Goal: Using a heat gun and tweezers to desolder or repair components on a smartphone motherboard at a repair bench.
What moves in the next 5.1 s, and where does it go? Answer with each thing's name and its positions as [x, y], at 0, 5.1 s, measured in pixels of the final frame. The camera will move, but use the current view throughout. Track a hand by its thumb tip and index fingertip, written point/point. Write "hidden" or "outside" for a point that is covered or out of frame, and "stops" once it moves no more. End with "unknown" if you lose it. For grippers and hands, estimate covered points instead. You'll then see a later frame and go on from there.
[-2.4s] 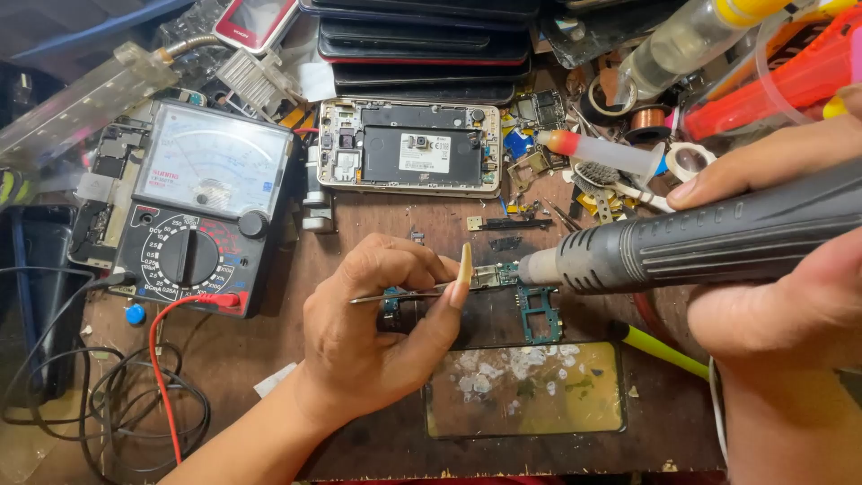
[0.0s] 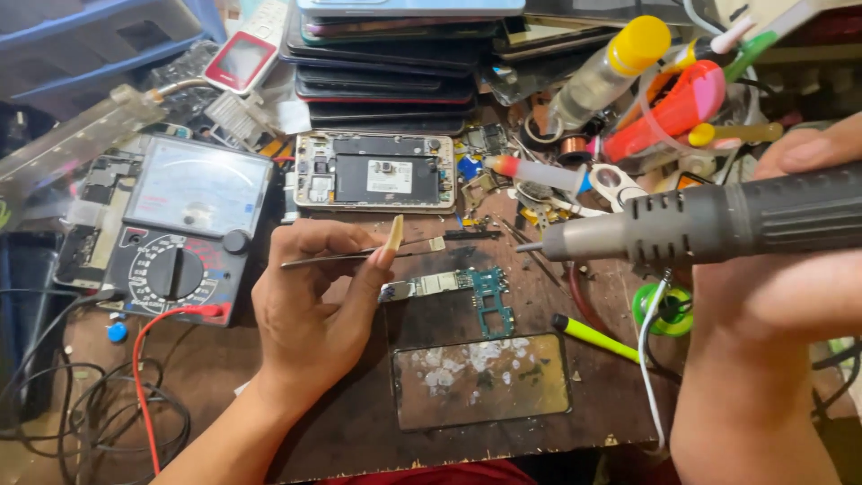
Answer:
metal tweezers: [353, 255] [393, 296]
small silver metal component: [436, 244] [458, 281]
left hand: [382, 252]/[349, 243] [426, 290]/[403, 295]

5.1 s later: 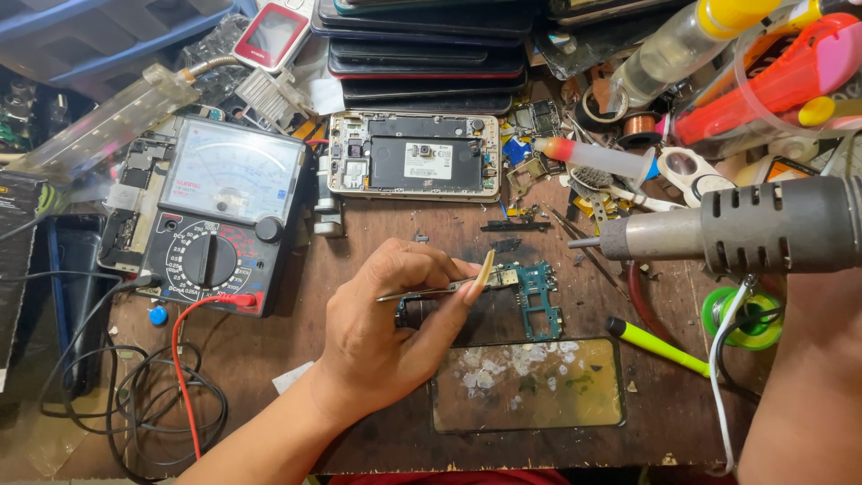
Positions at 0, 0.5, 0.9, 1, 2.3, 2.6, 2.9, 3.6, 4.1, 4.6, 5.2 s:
black and grey heat gun: hidden hidden hidden hidden [706, 230] [706, 230] [705, 230] [704, 230] [706, 230] [717, 228] [728, 225]

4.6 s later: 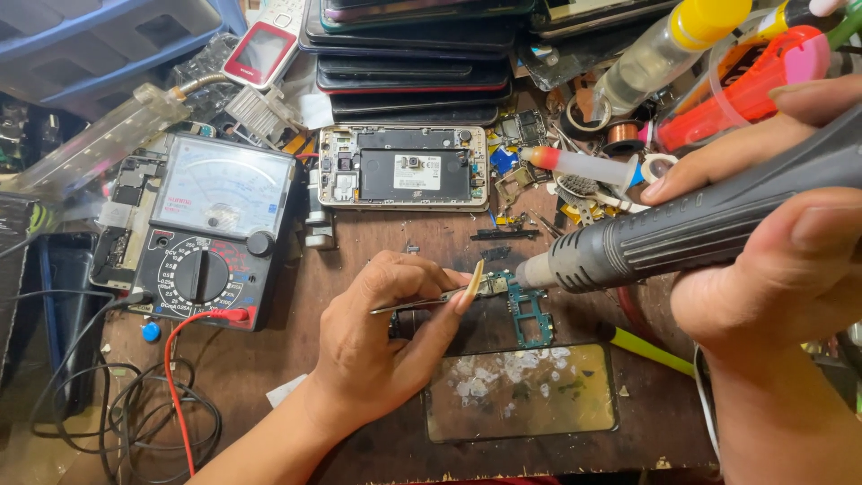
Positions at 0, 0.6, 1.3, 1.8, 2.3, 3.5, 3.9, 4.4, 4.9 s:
black and grey heat gun: [690, 230] [699, 227] [692, 230] [686, 231] [661, 250] [645, 257] [653, 257] [659, 256] [654, 251]
metal tweezers: [427, 300] [426, 299] [427, 299] [413, 292] [404, 298] [410, 297] [411, 297] [412, 299] [418, 308]
left hand: [461, 296]/[437, 304] [462, 297]/[432, 299] [461, 295]/[434, 303] [448, 288]/[417, 289] [436, 290]/[412, 285] [441, 291]/[417, 287] [441, 289]/[417, 286] [444, 290]/[420, 288] [453, 300]/[426, 297]
right hand: [825, 201]/[718, 220] [840, 189]/[668, 192] [821, 204]/[701, 234] [838, 200]/[676, 214] [786, 234]/[696, 199] [766, 252]/[676, 215] [742, 257]/[686, 211] [783, 251]/[690, 209] [786, 236]/[686, 216]

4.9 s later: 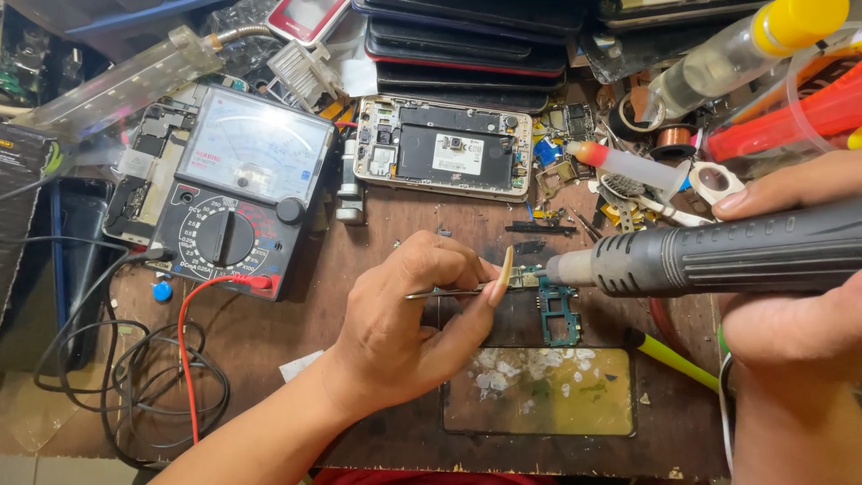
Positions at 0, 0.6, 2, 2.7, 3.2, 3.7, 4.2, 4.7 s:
black and grey heat gun: [708, 259] [730, 253] [726, 257] [724, 257] [725, 258] [708, 265] [705, 259] [721, 261]
metal tweezers: [459, 292] [484, 300] [486, 301] [486, 300] [485, 300] [456, 290] [464, 290] [465, 291]
left hand: [496, 288]/[471, 282] [519, 304]/[493, 296] [519, 304]/[493, 296] [519, 303]/[493, 295] [519, 305]/[490, 295] [492, 284]/[468, 278] [496, 286]/[473, 281] [499, 288]/[476, 279]
right hand: outside/[741, 227] outside/[736, 227] outside/[739, 230] outside/[740, 229] outside/[745, 227] [861, 273]/[740, 216] [825, 279]/[751, 212] outside/[750, 222]

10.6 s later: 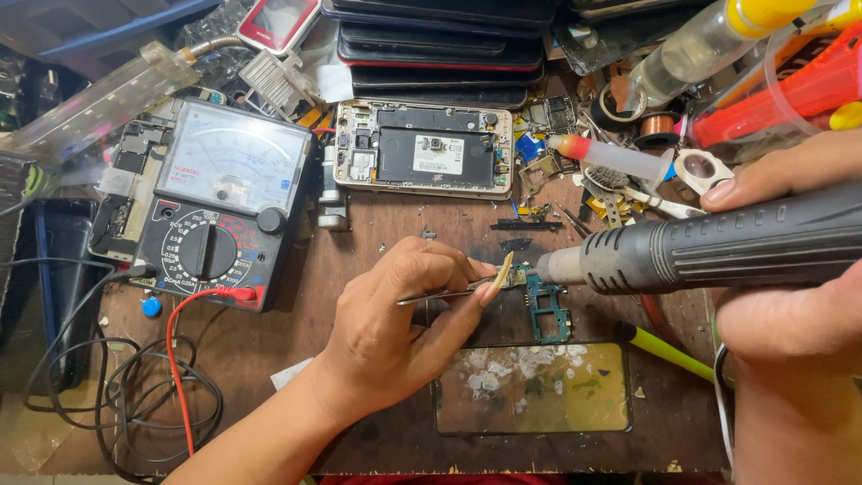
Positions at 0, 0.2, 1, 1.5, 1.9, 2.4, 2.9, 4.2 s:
right hand: outside/[736, 210] outside/[733, 209] outside/[733, 207] outside/[730, 213] outside/[713, 220] outside/[727, 211] stops

